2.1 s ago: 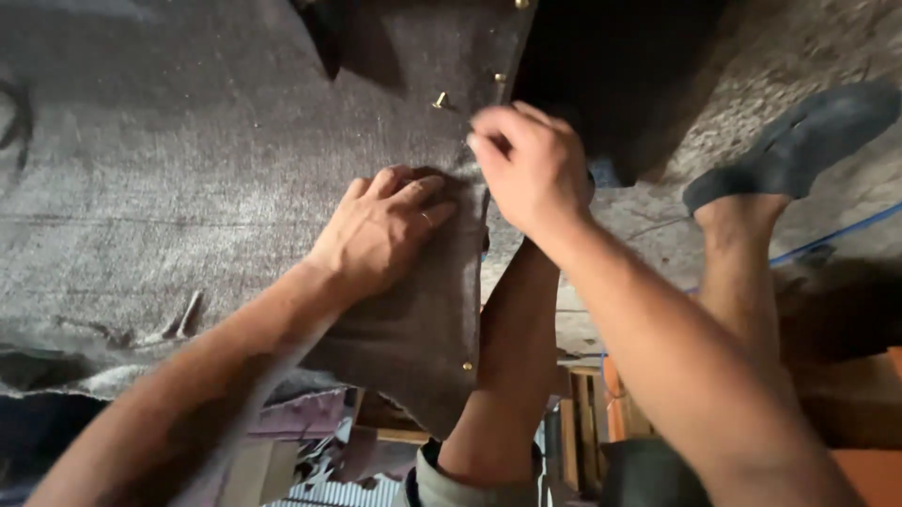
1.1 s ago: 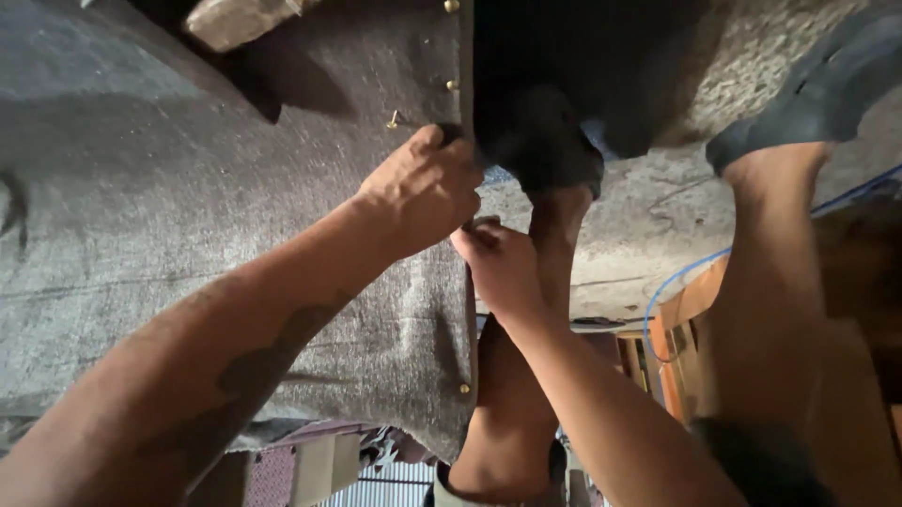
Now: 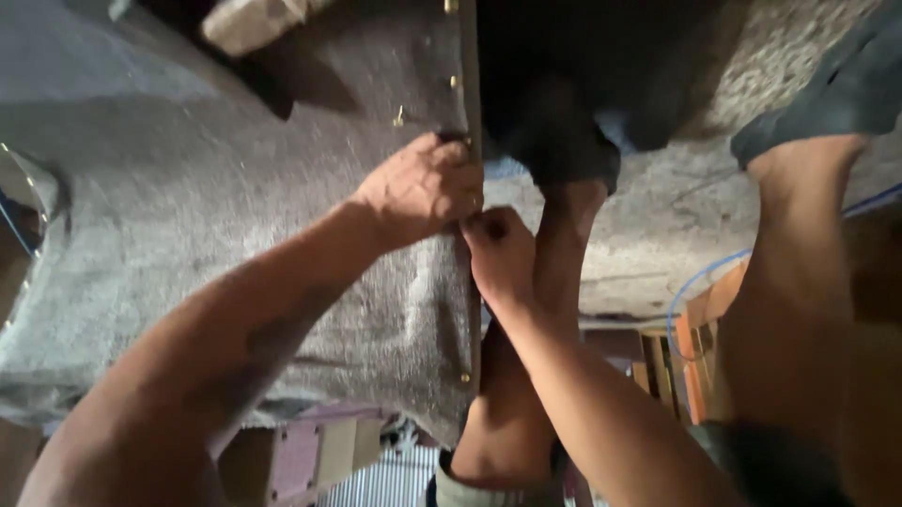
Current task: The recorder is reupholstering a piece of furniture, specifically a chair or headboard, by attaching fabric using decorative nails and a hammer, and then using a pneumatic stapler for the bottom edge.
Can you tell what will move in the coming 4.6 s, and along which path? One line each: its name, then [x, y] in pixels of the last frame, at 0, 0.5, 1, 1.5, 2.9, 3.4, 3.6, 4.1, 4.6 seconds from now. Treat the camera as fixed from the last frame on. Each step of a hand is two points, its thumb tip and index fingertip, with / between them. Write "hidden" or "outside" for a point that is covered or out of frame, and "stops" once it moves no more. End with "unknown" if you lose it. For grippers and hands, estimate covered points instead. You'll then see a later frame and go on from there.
hammer with wooden handle: [257, 20] [257, 20] [257, 20] [257, 20] [257, 20] [257, 20] [257, 20] [257, 20] [367, 120]
brass upholstery nail: [399, 117] [399, 117] [399, 117] [399, 117] [467, 211] [470, 213] [468, 212] [460, 214] [444, 216]
left hand: [460, 214]/[469, 203] [458, 210]/[464, 196] [457, 225]/[464, 204] [448, 222]/[447, 206] [444, 220]/[448, 210] [449, 227]/[448, 215] [449, 228]/[448, 216] [452, 228]/[444, 218] [443, 230]/[438, 217]
right hand: [465, 219]/[476, 223] [466, 215]/[476, 219] [471, 214]/[470, 217] [411, 151]/[412, 140] [470, 208]/[471, 212] [473, 212]/[474, 215] [471, 215]/[485, 214] [469, 214]/[498, 208] unknown

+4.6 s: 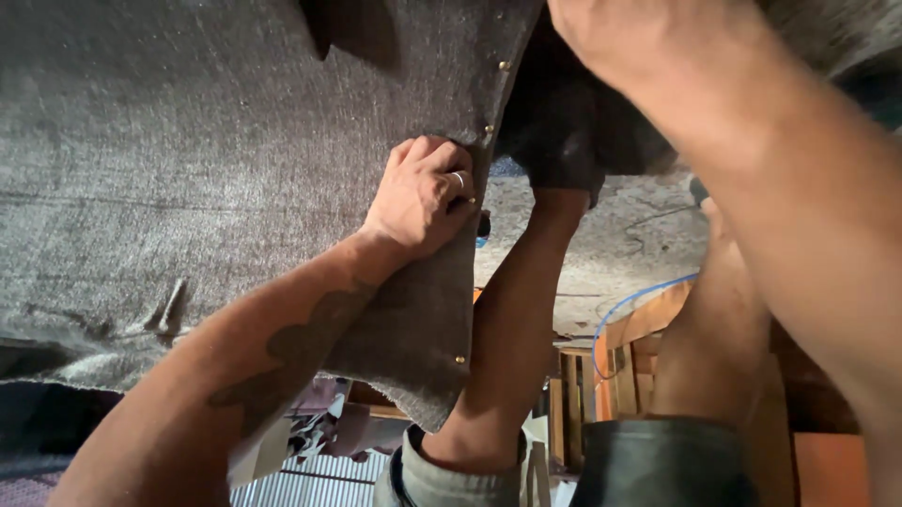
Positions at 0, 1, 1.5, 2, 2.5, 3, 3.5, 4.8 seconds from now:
hammer with wooden handle: [429, 102] [553, 274] [550, 276] [544, 273] [542, 280] [532, 276] [548, 280] [534, 285]
left hand: [472, 213]/[469, 199] [476, 218]/[472, 203] [476, 219]/[466, 204] [478, 217]/[471, 198] [477, 218]/[468, 200] [483, 227]/[471, 198] [483, 233]/[477, 188] [424, 388]/[381, 338]

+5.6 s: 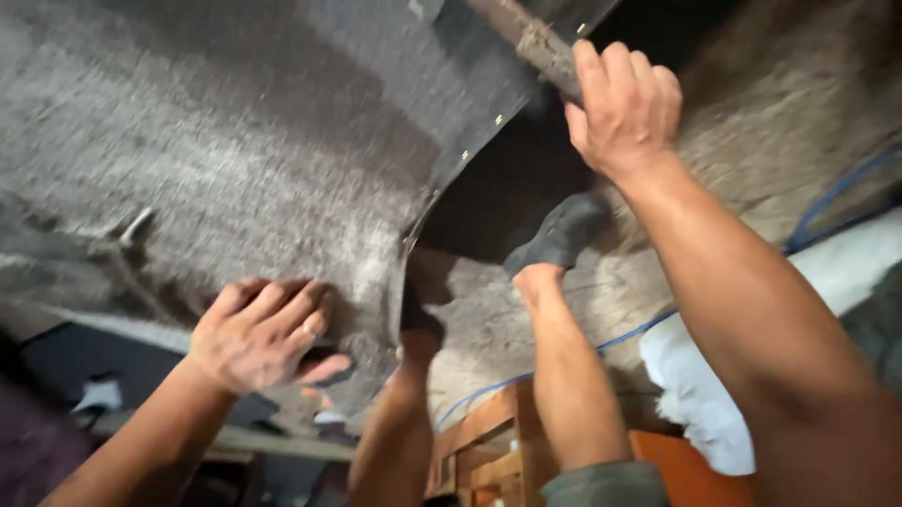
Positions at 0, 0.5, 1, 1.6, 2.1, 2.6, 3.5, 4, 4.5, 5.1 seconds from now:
hammer with wooden handle: [533, 42] outside hidden hidden hidden hidden hidden hidden hidden [502, 270]
brass upholstery nail: hidden hidden hidden [510, 320] [494, 272] hidden hidden hidden hidden [424, 218]
left hand: [346, 361]/[317, 309] [324, 347]/[297, 294] [335, 358]/[308, 306] [507, 346]/[527, 321] [496, 283]/[500, 277] [431, 231]/[430, 226] [428, 226]/[429, 216] [431, 226]/[430, 218] [428, 228]/[422, 221] [418, 216]/[428, 213]

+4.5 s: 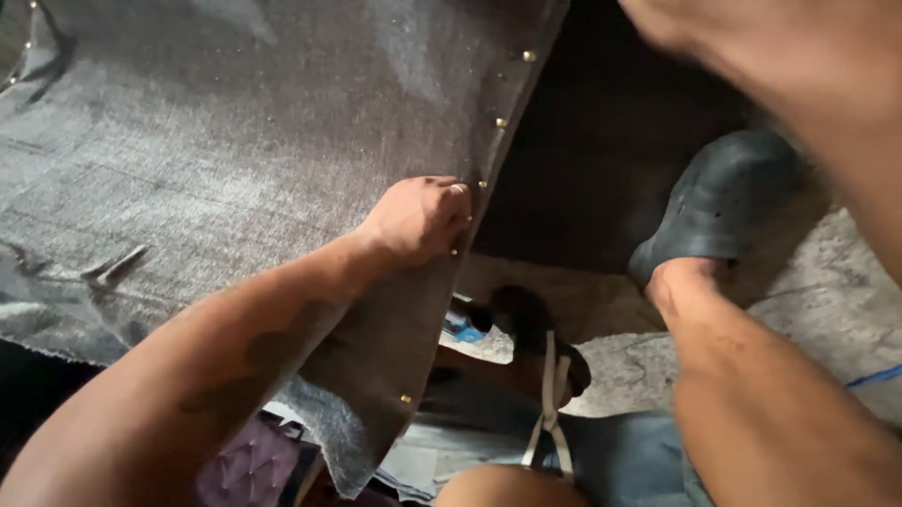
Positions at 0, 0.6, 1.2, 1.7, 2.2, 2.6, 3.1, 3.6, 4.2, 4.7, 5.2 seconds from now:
hammer with wooden handle: hidden [568, 251] [561, 267] [573, 260] [560, 265] [566, 262] [597, 250] [610, 249] [607, 239] [619, 237] [665, 194]
brass upholstery nail: hidden [467, 212] [475, 202] [480, 193] [475, 208] [472, 221] [471, 224] hidden hidden [492, 213] hidden
left hand: [466, 224]/[458, 215] [456, 210]/[472, 206] [461, 213]/[476, 209] [471, 216]/[466, 216] [458, 217]/[469, 207] [458, 215]/[469, 203] [460, 242]/[464, 227] [465, 227]/[475, 205] [474, 222]/[477, 212] [471, 223]/[472, 214] [500, 237]/[496, 229]

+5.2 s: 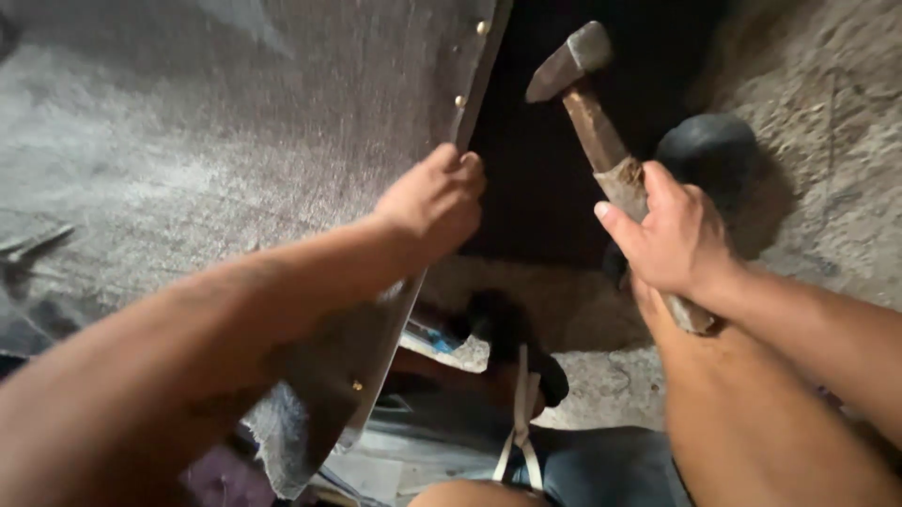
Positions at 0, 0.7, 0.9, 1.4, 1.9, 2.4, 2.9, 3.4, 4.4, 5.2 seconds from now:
hammer with wooden handle: [616, 169] [629, 141] [631, 139] [627, 143] [625, 146] [628, 143] [629, 145] [621, 151] [548, 233] [570, 221]
brass upholstery nail: hidden hidden hidden hidden [405, 198] hidden hidden hidden [412, 215] [416, 201]
left hand: [458, 223]/[455, 216] [502, 190]/[495, 192] [511, 192]/[503, 199] [389, 187]/[392, 183] [407, 203]/[419, 196] [409, 216]/[420, 202] [418, 211]/[415, 206] [416, 217]/[414, 209] [416, 222]/[417, 211] [417, 211]/[419, 197]
right hand: [601, 206]/[635, 192] [622, 173]/[656, 155] [621, 172]/[654, 161] [615, 180]/[654, 166] [612, 182]/[648, 172] [614, 181]/[653, 173] [615, 180]/[652, 171] [609, 189]/[648, 183] [544, 264]/[559, 233] [564, 252]/[582, 221]

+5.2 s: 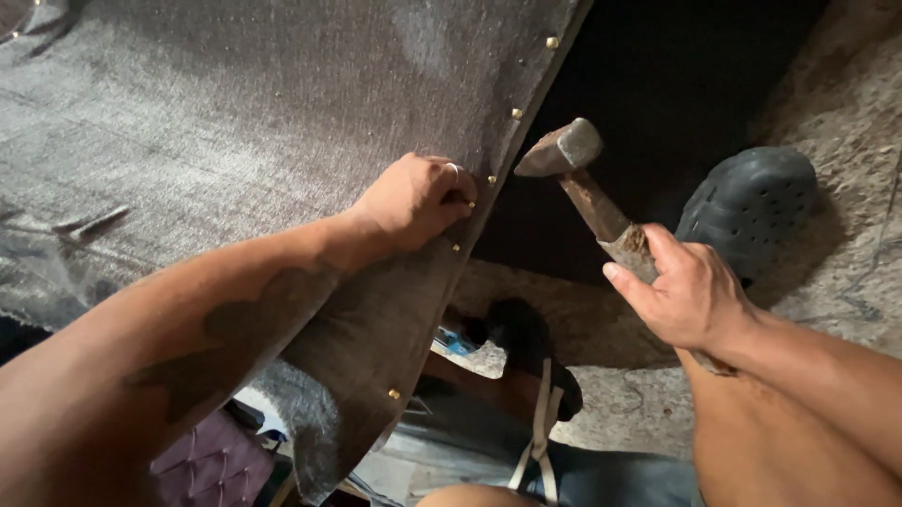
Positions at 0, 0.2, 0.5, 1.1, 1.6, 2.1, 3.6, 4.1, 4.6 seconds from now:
hammer with wooden handle: [622, 238] [621, 236] [603, 250] [577, 270] [573, 268] [578, 266] [566, 262] [581, 234] hidden
left hand: [466, 212]/[468, 198] [466, 210]/[469, 198] [466, 215]/[468, 204] [468, 215]/[461, 202] [470, 216]/[460, 204] [470, 216]/[458, 205] [407, 126]/[421, 128] [383, 98]/[378, 110] [376, 258]/[326, 269]
right hand: [613, 269]/[634, 239] [611, 269]/[632, 237] [599, 279]/[624, 250] [576, 301]/[595, 264] [573, 298]/[593, 268] [578, 305]/[596, 274] [570, 295]/[588, 265] [577, 268]/[590, 217] [559, 54]/[588, 60]

